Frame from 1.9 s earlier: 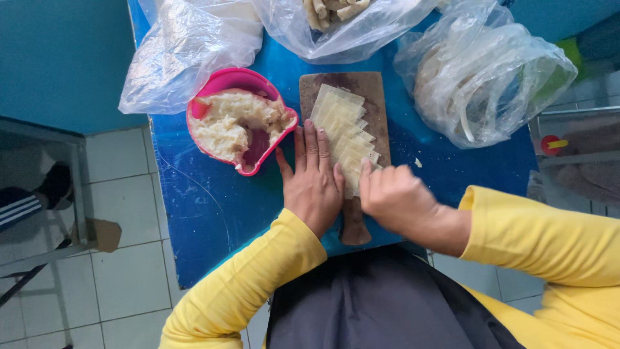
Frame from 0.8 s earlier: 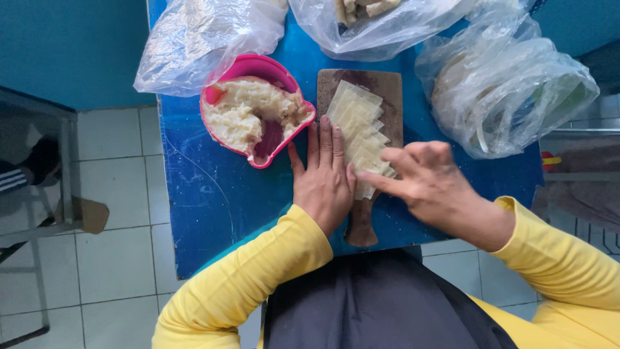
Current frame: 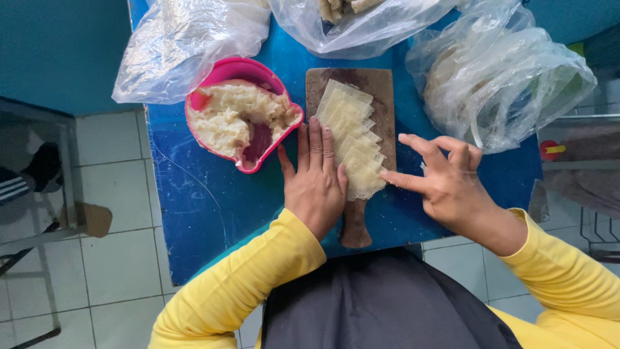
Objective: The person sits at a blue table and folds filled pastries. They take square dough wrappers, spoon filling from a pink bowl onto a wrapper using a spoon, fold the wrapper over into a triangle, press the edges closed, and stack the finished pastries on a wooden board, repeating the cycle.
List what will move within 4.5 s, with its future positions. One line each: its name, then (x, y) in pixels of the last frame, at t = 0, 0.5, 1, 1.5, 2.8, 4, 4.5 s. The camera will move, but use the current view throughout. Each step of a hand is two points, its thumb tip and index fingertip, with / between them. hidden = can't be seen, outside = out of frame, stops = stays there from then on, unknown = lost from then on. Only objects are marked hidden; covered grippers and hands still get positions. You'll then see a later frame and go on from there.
left hand: (341, 168)/(324, 129) (340, 168)/(319, 127) (339, 167)/(320, 125) (361, 195)/(341, 159) (358, 196)/(338, 158) (357, 200)/(338, 163) (355, 200)/(336, 163)
right hand: (431, 184)/(386, 177) (413, 175)/(384, 175) (454, 194)/(426, 201) (402, 175)/(365, 168) (399, 143)/(357, 144) (394, 157)/(390, 160) (415, 149)/(412, 134)

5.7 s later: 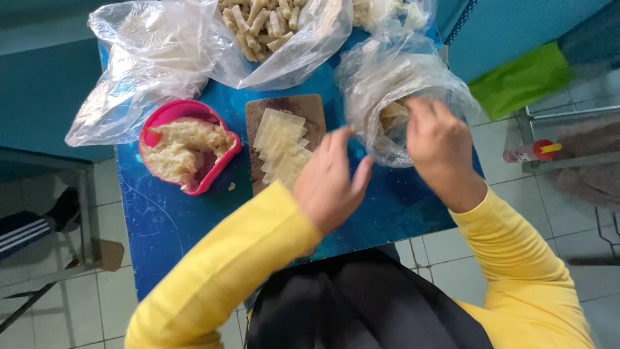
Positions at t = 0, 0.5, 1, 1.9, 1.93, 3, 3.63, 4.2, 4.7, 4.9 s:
cream plastic spoon: hidden hidden hidden hidden hidden (420, 114) (428, 123) (353, 187) (322, 196) (319, 196)
clear plastic bag of brown filling: (403, 100) (400, 91) (389, 100) (385, 101) (386, 101) (385, 105) (381, 107) stops
left hand: (369, 161)/(349, 130) (358, 104)/(323, 68) (344, 127)/(325, 83) (341, 107)/(346, 86) (341, 107)/(345, 90) (353, 137)/(313, 97) (363, 170)/(347, 165) (271, 207)/(260, 203) (279, 207)/(271, 210) (277, 205)/(269, 200)
right hand: (407, 118)/(406, 108) (415, 88)/(412, 87) (415, 112)/(398, 102) (412, 133)/(400, 116) (409, 134)/(397, 118) (410, 110)/(410, 104) (453, 114)/(439, 117) (374, 177)/(366, 178) (335, 199)/(330, 194) (334, 201)/(329, 195)

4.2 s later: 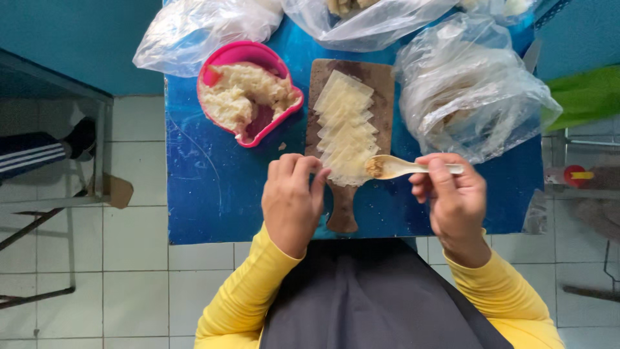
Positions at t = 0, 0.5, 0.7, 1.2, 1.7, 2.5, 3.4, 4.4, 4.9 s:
cream plastic spoon: (412, 168) (382, 170) (381, 170) (386, 169) (453, 153) (455, 122) stops
left hand: (327, 171)/(318, 165) (331, 173)/(323, 175) (331, 171)/(325, 164) (335, 174)/(332, 155) (337, 172)/(334, 151) (339, 174)/(339, 147) (334, 184)/(341, 169) (331, 171)/(339, 165) (335, 163)/(334, 161)
right hand: (438, 162)/(426, 162) (393, 177)/(387, 171) (393, 177)/(388, 171) (400, 173)/(393, 167) (484, 149)/(479, 152) (368, 174)/(374, 170) (357, 185)/(352, 170) (357, 168)/(351, 162) (351, 162)/(353, 160)

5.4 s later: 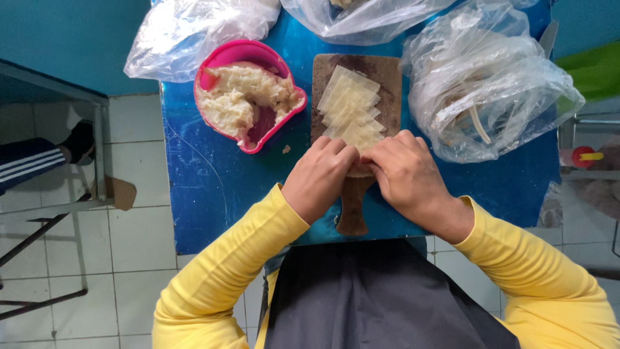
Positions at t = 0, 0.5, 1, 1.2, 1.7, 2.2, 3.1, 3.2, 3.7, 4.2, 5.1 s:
cream plastic spoon: (475, 118) (475, 118) (475, 118) (475, 118) (475, 118) (475, 118) (522, 95) (520, 97) (518, 106) (421, 147) (453, 160)
square dough wrapper: (360, 160) (357, 156) (358, 147) (357, 144) (347, 142) hidden hidden hidden hidden hidden hidden
left hand: (346, 169)/(351, 163) (341, 167)/(345, 159) (341, 163)/(348, 154) (342, 156)/(349, 147) (341, 159)/(337, 134) (379, 147)/(378, 145) (340, 163)/(331, 153) (340, 165)/(331, 156) (348, 167)/(337, 159) (345, 166)/(337, 158) (350, 167)/(346, 150)
right hand: (372, 166)/(366, 161) (366, 161)/(366, 156) (367, 152)/(364, 146) (368, 149)/(364, 143) (361, 140)/(362, 132) (463, 133)/(467, 123) (511, 86)/(515, 88) (512, 89)/(513, 90) (546, 100)/(537, 100) (444, 140)/(431, 139) (468, 182)/(471, 182)

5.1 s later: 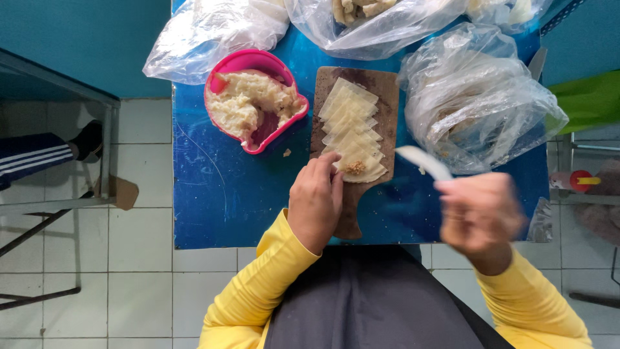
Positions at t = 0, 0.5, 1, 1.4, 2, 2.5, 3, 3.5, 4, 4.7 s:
cream plastic spoon: (434, 169) (472, 136) stops
square dough wrapper: (359, 166) (363, 166) (361, 166) (361, 169) (359, 165) (358, 158) (355, 158) (357, 159) (357, 160) (356, 154)
left hand: (340, 173)/(337, 157) (346, 174)/(348, 171) (351, 171)/(352, 159) (358, 178)/(355, 165) (346, 174)/(349, 167) (344, 168)/(348, 162) (343, 176)/(347, 164) (349, 167)/(349, 161) (348, 171)/(349, 164) (343, 168)/(346, 160)
right hand: (449, 191)/(451, 191) (427, 164)/(433, 157) (374, 170)/(381, 165) (369, 166)/(374, 158) (369, 167)/(372, 164) (370, 163)/(362, 156) (364, 166)/(361, 158) (365, 167)/(362, 160) (366, 171)/(361, 162) (367, 159)/(363, 156)

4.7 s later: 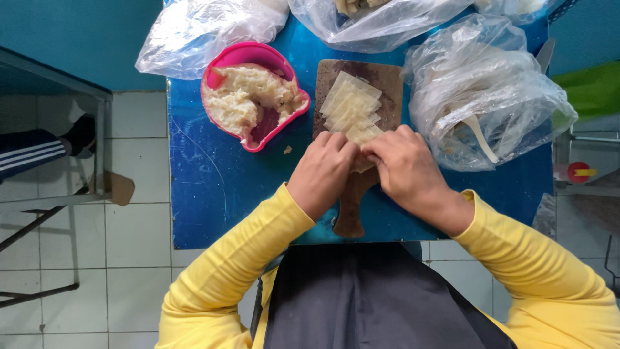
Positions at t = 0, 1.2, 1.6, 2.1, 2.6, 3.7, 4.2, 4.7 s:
cream plastic spoon: (480, 136) (480, 136) (480, 136) (480, 136) (480, 136) (514, 116) (516, 126) (415, 149)
square dough wrapper: (361, 151) (359, 147) (357, 141) (350, 139) (395, 149) hidden hidden hidden
left hand: (347, 165)/(351, 157) (345, 147)/(347, 143) (343, 153)/(347, 144) (341, 156)/(341, 130) (383, 156)/(387, 148) (341, 161)/(331, 157) (341, 159)/(332, 155) (344, 159)/(338, 156)
right hand: (372, 157)/(368, 153) (367, 145)/(368, 138) (368, 143)/(364, 142) (381, 137)/(361, 124) (449, 152)/(447, 138) (504, 109)/(511, 109) (525, 124)/(525, 123) (423, 148)/(422, 142)

